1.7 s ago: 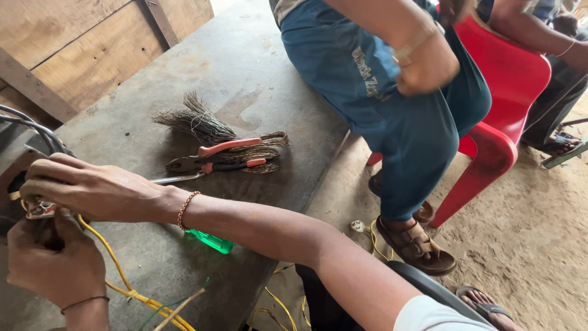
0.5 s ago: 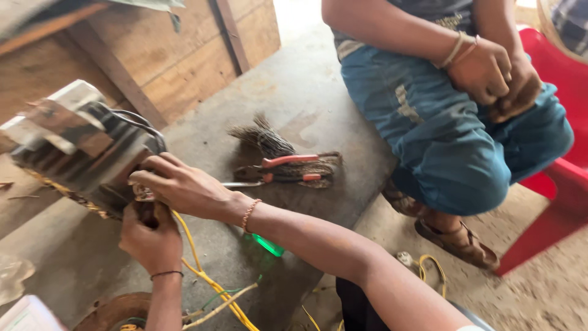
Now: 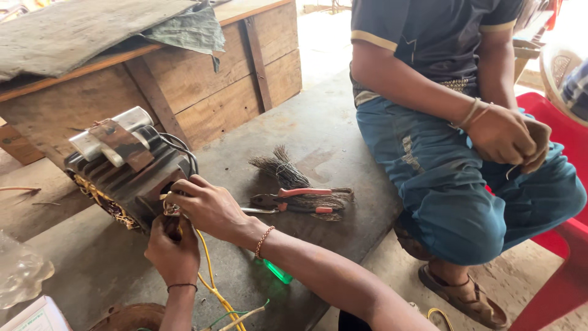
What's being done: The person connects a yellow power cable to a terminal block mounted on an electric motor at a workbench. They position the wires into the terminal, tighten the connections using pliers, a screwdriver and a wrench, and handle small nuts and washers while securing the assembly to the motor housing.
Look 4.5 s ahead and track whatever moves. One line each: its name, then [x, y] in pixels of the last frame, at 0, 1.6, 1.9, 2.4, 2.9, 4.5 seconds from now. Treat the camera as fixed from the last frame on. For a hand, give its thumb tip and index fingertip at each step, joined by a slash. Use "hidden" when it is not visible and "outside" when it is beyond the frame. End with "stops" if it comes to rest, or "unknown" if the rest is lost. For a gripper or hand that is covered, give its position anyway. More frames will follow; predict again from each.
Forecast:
yellow power cable: [214, 291] [215, 295] [217, 297] [225, 293] [239, 287] [231, 285]
left hand: [184, 215]/[175, 215] [182, 217]/[175, 218] [181, 219]/[174, 218] [188, 224]/[183, 236] [203, 221]/[201, 232] [181, 218]/[175, 218]

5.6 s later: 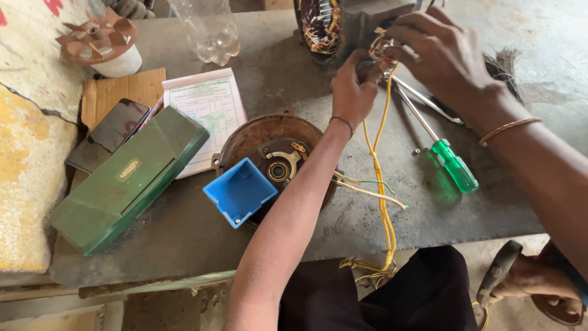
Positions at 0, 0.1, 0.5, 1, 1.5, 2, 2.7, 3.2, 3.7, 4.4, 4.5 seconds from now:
right hand: [392, 52]/[392, 40] [394, 52]/[390, 40] [388, 51]/[391, 36] [381, 65]/[394, 30] [386, 62]/[392, 31] [386, 51]/[386, 39] [386, 61]/[385, 30] [386, 54]/[389, 25] [435, 147]/[432, 137] [422, 60]/[419, 45] [402, 53]/[401, 37]

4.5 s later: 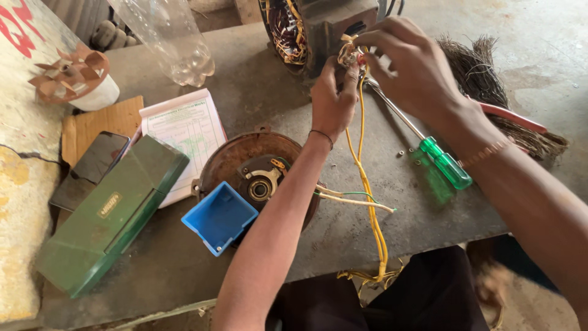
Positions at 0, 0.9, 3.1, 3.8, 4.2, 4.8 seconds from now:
yellow power cable: [358, 164] [362, 164] [372, 167] [373, 164] [372, 168] [374, 163]
right hand: [364, 61]/[360, 45] [414, 67]/[404, 64] [358, 72]/[356, 65] [372, 60]/[370, 55] [415, 131]/[414, 125] [407, 107]/[408, 97]

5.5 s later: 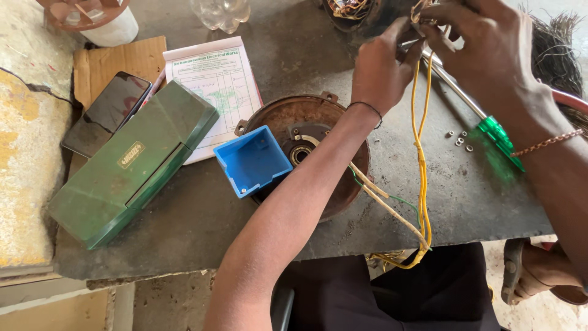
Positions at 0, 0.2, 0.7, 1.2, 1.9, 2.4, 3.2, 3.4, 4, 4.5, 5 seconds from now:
small terminal block with wires: [423, 17] [423, 17] [424, 17] [428, 23] [426, 19] [428, 18] [435, 17] [435, 15] [431, 12] [432, 19] [433, 23]
left hand: [422, 44]/[416, 22] [420, 46]/[417, 21] [419, 47]/[415, 22] [427, 39]/[420, 22] [416, 35]/[416, 21] [416, 37]/[418, 21] [419, 40]/[417, 21] [420, 39]/[419, 19] [427, 32]/[422, 17] [426, 34]/[425, 18] [421, 34]/[422, 21]
right hand: [432, 33]/[430, 17] [433, 33]/[433, 16] [429, 35]/[440, 23] [469, 114]/[472, 104] [436, 40]/[442, 22] unknown

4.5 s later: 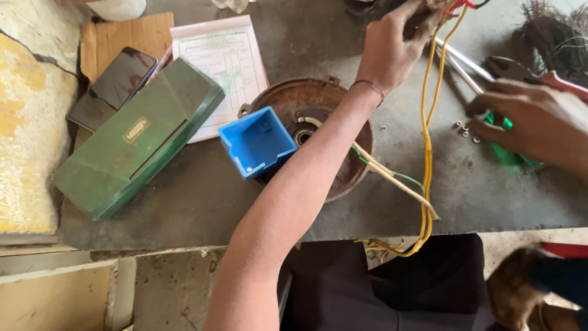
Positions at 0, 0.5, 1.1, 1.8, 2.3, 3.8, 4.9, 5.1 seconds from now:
left hand: [435, 18]/[435, 2] [430, 18]/[432, 6] [430, 19]/[430, 6] [435, 17]/[431, 5] [433, 21]/[430, 3] [421, 14]/outside outside outside
right hand: [470, 118]/[478, 104] [449, 15]/[461, 6] [463, 24]/[469, 19] [454, 20]/[467, 22] [459, 19]/[471, 3] [434, 23]/outside [451, 14]/outside [448, 14]/[447, 7]

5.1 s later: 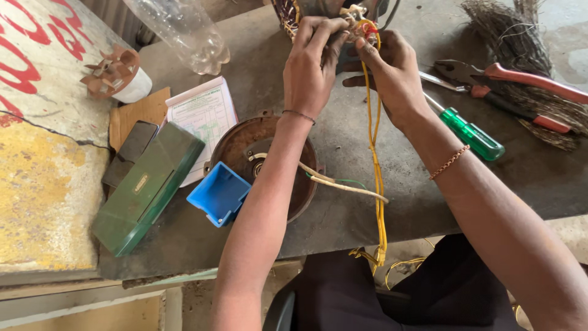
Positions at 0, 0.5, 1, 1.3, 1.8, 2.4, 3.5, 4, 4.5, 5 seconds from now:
yellow power cable: [373, 149] [379, 146] [382, 146] [380, 148] [379, 145] [381, 139] [373, 141] [380, 137] [378, 138] [384, 140]
left hand: [343, 35]/[343, 24] [335, 36]/[337, 26] [348, 38]/[340, 32] [338, 41]/[336, 31] [342, 46]/[346, 37] [345, 54]/[348, 41] [349, 55]/[341, 41] [346, 55]/[346, 40] [353, 43]/[352, 49] [344, 41]/[345, 50]
right hand: [363, 41]/[368, 33] [362, 45]/[378, 34] [361, 44]/[382, 35] [358, 48]/[378, 35] [361, 35]/[376, 40] [362, 37]/[375, 37] [355, 32]/[378, 36] [366, 28]/[383, 27] [369, 34]/[377, 32] [367, 30]/[376, 36]

